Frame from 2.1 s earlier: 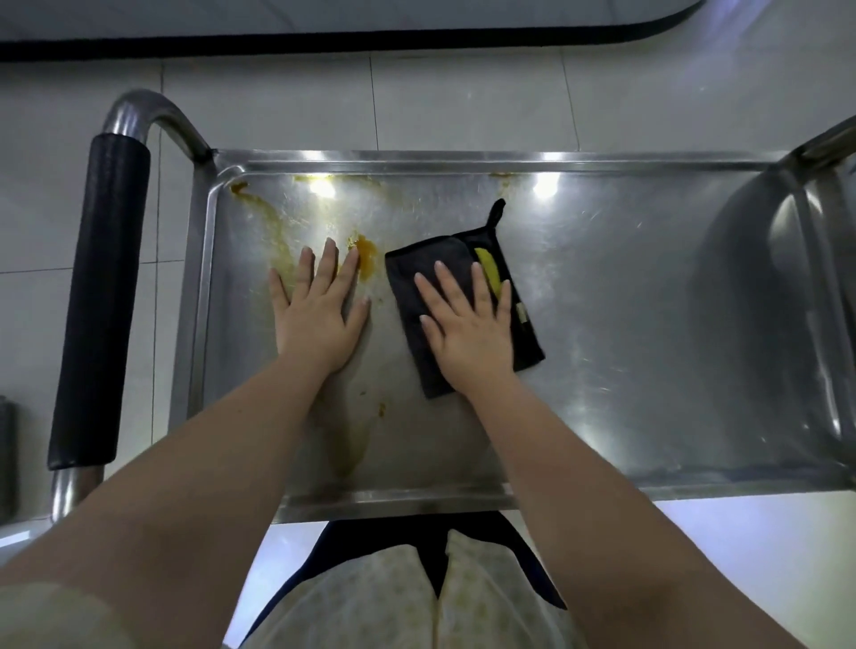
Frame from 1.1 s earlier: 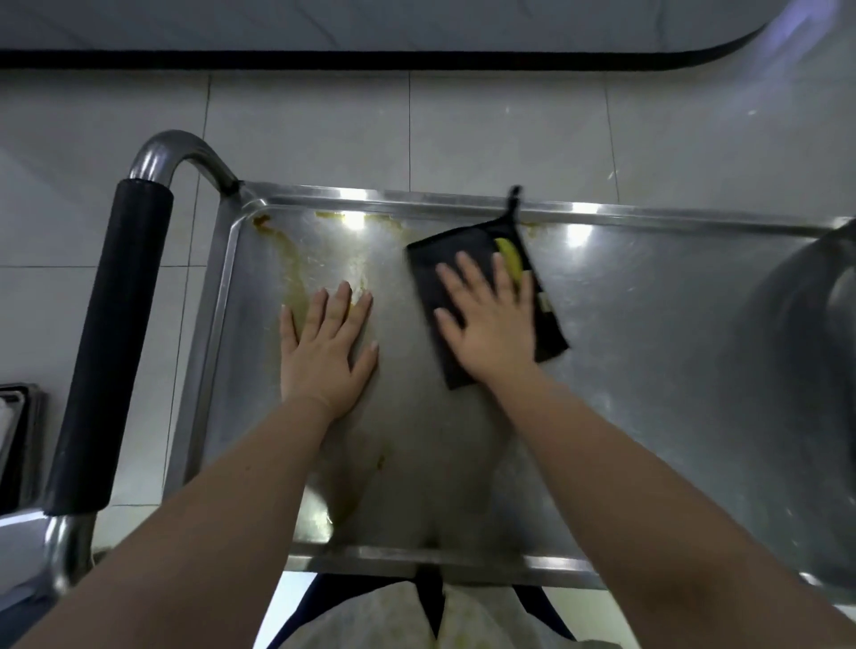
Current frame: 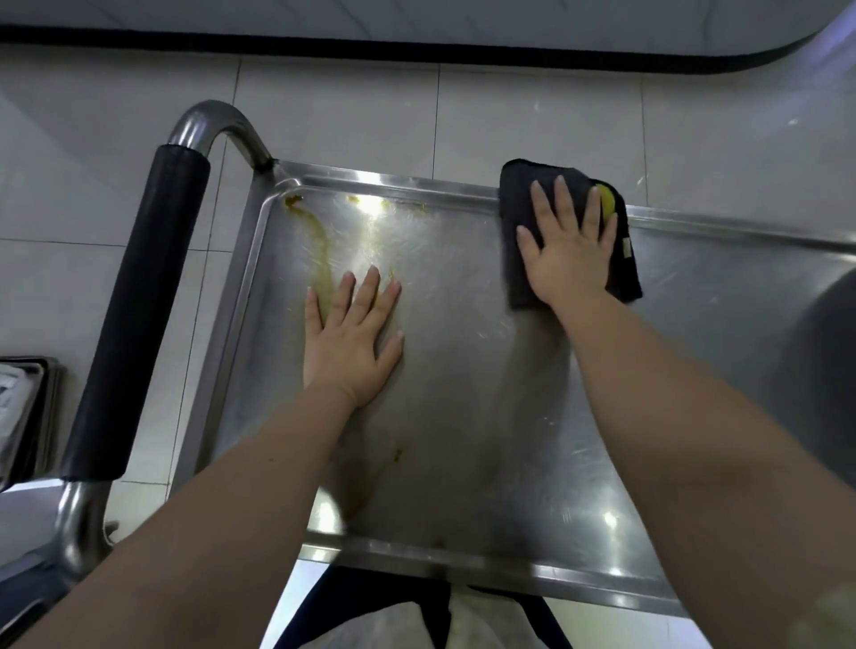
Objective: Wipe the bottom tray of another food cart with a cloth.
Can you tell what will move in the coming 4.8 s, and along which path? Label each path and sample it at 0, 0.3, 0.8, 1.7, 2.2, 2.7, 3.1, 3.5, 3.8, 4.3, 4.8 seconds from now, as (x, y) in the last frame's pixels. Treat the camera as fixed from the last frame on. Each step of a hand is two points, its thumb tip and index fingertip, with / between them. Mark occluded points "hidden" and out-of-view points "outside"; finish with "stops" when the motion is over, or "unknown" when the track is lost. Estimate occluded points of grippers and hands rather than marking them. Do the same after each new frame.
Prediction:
dark gray cloth with yellow patch: (567, 238) (497, 311) (489, 426) (556, 485) (614, 296) (630, 484) (631, 500) (418, 428) (383, 422) (322, 394) (428, 403)
left hand: (397, 330)/(392, 280) (396, 325)/(389, 274) (388, 341)/(385, 292) (418, 334)/(414, 288) (456, 349)/(458, 305) (454, 345)/(460, 305) (416, 365)/(420, 318) (325, 362)/(328, 317) (393, 390)/(398, 337) (370, 405)/(359, 346) (484, 422)/(484, 365)
right hand: (523, 229)/(541, 189) (454, 332)/(448, 289) (458, 459)/(435, 416) (503, 502)/(510, 449) (572, 293)/(583, 253) (576, 486)/(594, 437) (579, 503)/(590, 452) (360, 436)/(379, 384) (448, 412)/(470, 369) (496, 398)/(515, 355) (502, 410)/(513, 366)

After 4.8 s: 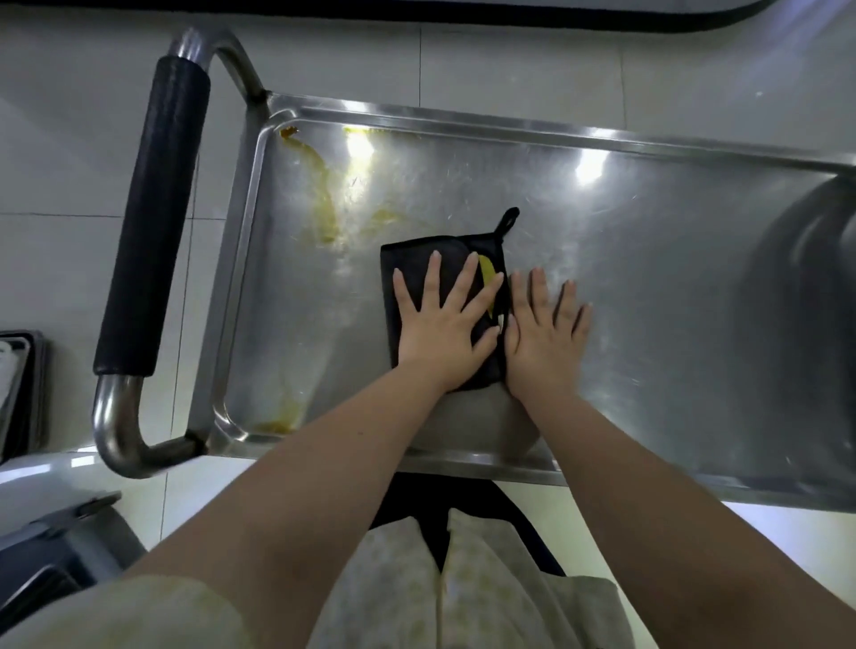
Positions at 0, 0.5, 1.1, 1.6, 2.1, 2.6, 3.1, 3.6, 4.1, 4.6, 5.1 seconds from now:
dark gray cloth with yellow patch: (444, 313) (419, 309) (426, 215) (341, 184) (310, 167) (461, 157) (344, 165) (345, 212) (419, 297) (459, 320) (276, 361)
left hand: (498, 326)/(496, 274) (463, 322)/(457, 268) (476, 223)/(465, 173) (389, 182)/(368, 138) (357, 165)/(333, 122) (506, 174)/(504, 126) (393, 168)/(374, 124) (388, 220)/(373, 171) (464, 313)/(454, 259) (510, 336)/(499, 281) (325, 362)/(301, 311)
right hand: (513, 317)/(522, 276) (508, 267)/(529, 222) (513, 265)/(536, 218) (507, 255)/(529, 205) (504, 211)/(526, 167) (506, 218)/(529, 168) (505, 211)/(528, 162) (509, 211)/(531, 164) (509, 231)/(525, 185) (532, 363)/(545, 315) (523, 359)/(539, 309)

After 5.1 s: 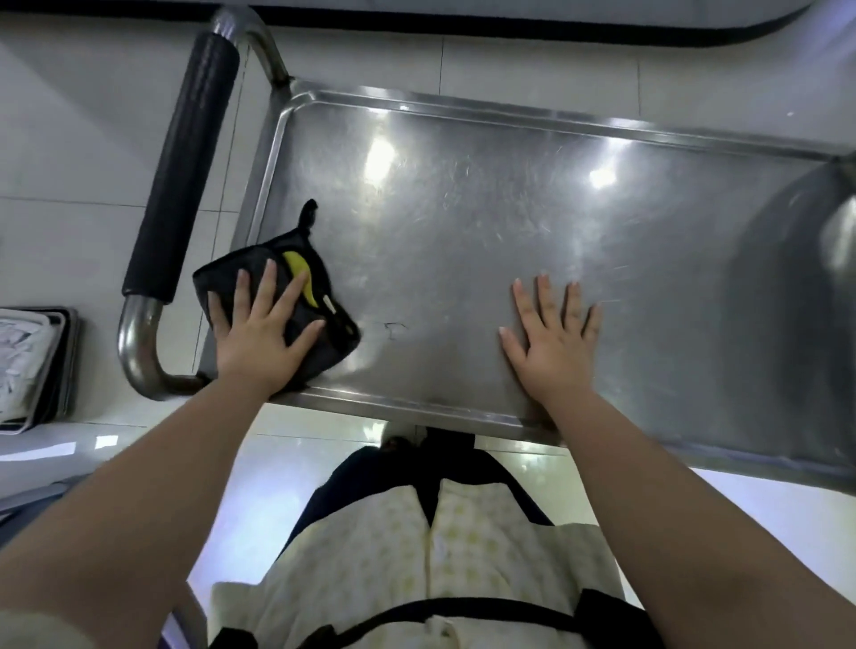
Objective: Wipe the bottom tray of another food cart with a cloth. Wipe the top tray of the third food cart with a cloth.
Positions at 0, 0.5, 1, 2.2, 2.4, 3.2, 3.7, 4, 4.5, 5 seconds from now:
dark gray cloth with yellow patch: (276, 314) (286, 329) (370, 349) (427, 381) (432, 380) (575, 550) (568, 592) (563, 519) (617, 392) (668, 390)
left hand: (319, 319)/(302, 272) (332, 345)/(326, 294) (401, 382)/(407, 325) (385, 424)/(374, 376) (397, 424)/(379, 391) (511, 515)/(491, 490) (519, 560)/(525, 552) (532, 502)/(530, 501) (547, 365)/(548, 340) (542, 343)/(544, 317)
right hand: (505, 328)/(523, 283) (478, 356)/(504, 317) (474, 358)/(499, 321) (398, 373)/(360, 340) (410, 361)/(386, 335) (676, 534)/(662, 522) (637, 582)/(626, 569) (623, 529)/(608, 508) (594, 377)/(616, 352) (642, 368)/(661, 346)

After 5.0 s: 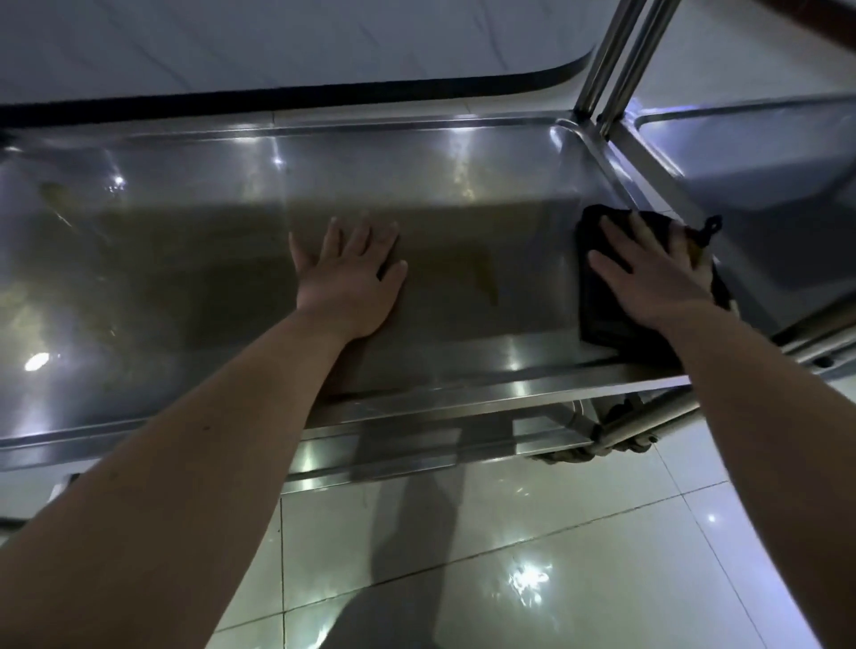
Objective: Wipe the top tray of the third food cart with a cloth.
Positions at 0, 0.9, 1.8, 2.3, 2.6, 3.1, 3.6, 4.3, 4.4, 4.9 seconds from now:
dark gray cloth with yellow patch: (649, 284) (640, 277) (619, 227) (440, 226) (606, 222) (438, 246) (563, 234) (405, 218) (507, 209) (345, 258)
left hand: (401, 260)/(393, 221) (372, 234)/(368, 202) (362, 226)/(359, 192) (358, 225)/(347, 185) (364, 225)/(357, 188) (290, 215)/(293, 165) (270, 233)/(270, 199) (269, 229)/(269, 193) (269, 229)/(271, 194) (262, 234)/(266, 196)
right hand: (587, 258)/(600, 223) (582, 246)/(602, 217) (572, 209)/(577, 187) (388, 208)/(388, 176) (557, 195)/(571, 173) (374, 228)/(385, 194) (515, 216)/(522, 188) (348, 204)/(355, 174) (455, 190)/(466, 164) (270, 254)/(285, 217)

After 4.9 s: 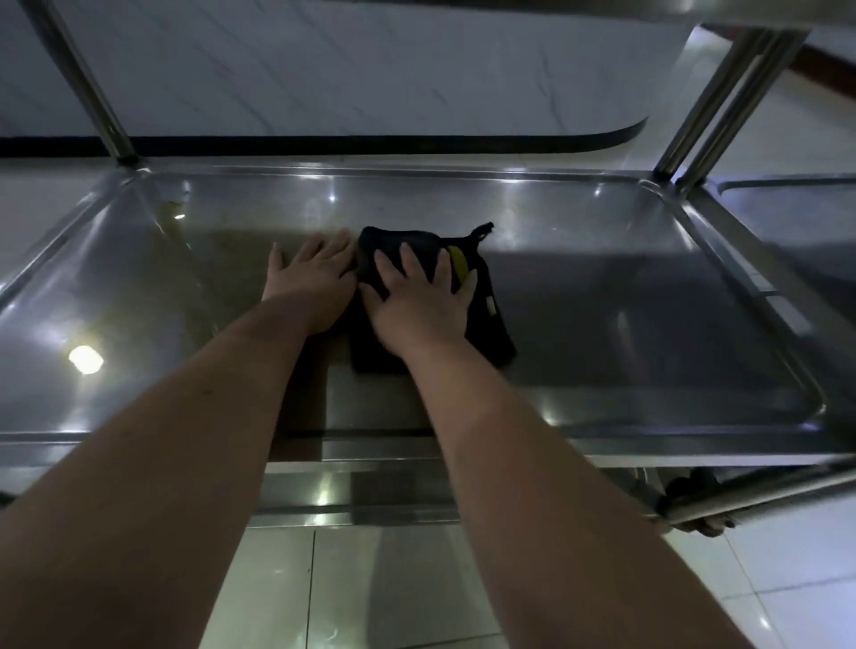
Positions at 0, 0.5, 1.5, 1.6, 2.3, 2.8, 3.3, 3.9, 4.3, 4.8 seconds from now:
dark gray cloth with yellow patch: (428, 298) (680, 351) (425, 372) (424, 372) (450, 371) (254, 361) (456, 354) (440, 314) (445, 312) (276, 285)
left hand: (351, 269)/(357, 233) (360, 270)/(364, 240) (347, 277)/(358, 246) (321, 265)/(335, 229) (150, 314)/(171, 274) (140, 315)/(168, 273) (150, 312)/(174, 273) (155, 311)/(167, 268) (175, 275)/(191, 243) (174, 272)/(182, 236)
right hand: (360, 288)/(374, 255) (616, 317)/(639, 288) (349, 364)/(371, 313) (353, 360)/(374, 311) (355, 357)/(376, 309) (139, 346)/(176, 301) (372, 325)/(407, 292) (359, 293)/(387, 260) (367, 289)/(395, 255) (185, 268)/(214, 236)

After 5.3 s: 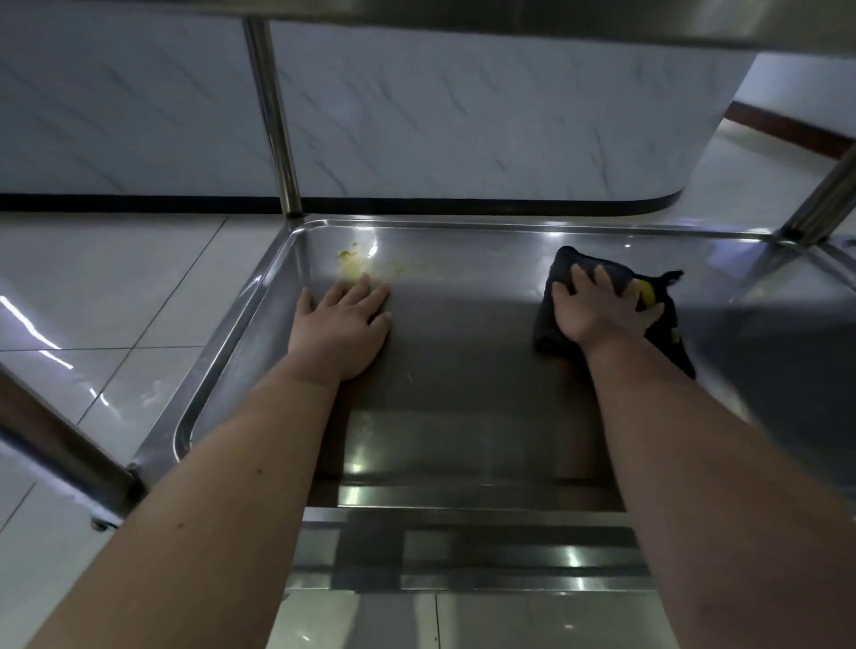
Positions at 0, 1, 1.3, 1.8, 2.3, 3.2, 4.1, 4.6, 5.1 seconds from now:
dark gray cloth with yellow patch: (611, 314) (450, 347) (440, 346) (446, 347) (307, 326) (429, 304) (424, 295) (279, 317) (402, 375)
left hand: (385, 308)/(386, 276) (359, 290)/(364, 256) (383, 303)/(383, 267) (501, 342)/(493, 303) (368, 318)/(364, 283) (483, 297)/(481, 266) (478, 290)/(477, 260) (337, 309)/(334, 275) (476, 371)/(470, 324)
right hand: (558, 284)/(579, 266) (381, 328)/(396, 297) (511, 332)/(512, 306) (528, 328)/(524, 305) (494, 346)/(504, 309) (501, 310)/(508, 279) (500, 303)/(504, 276) (499, 301)/(502, 275) (506, 317)/(511, 289)

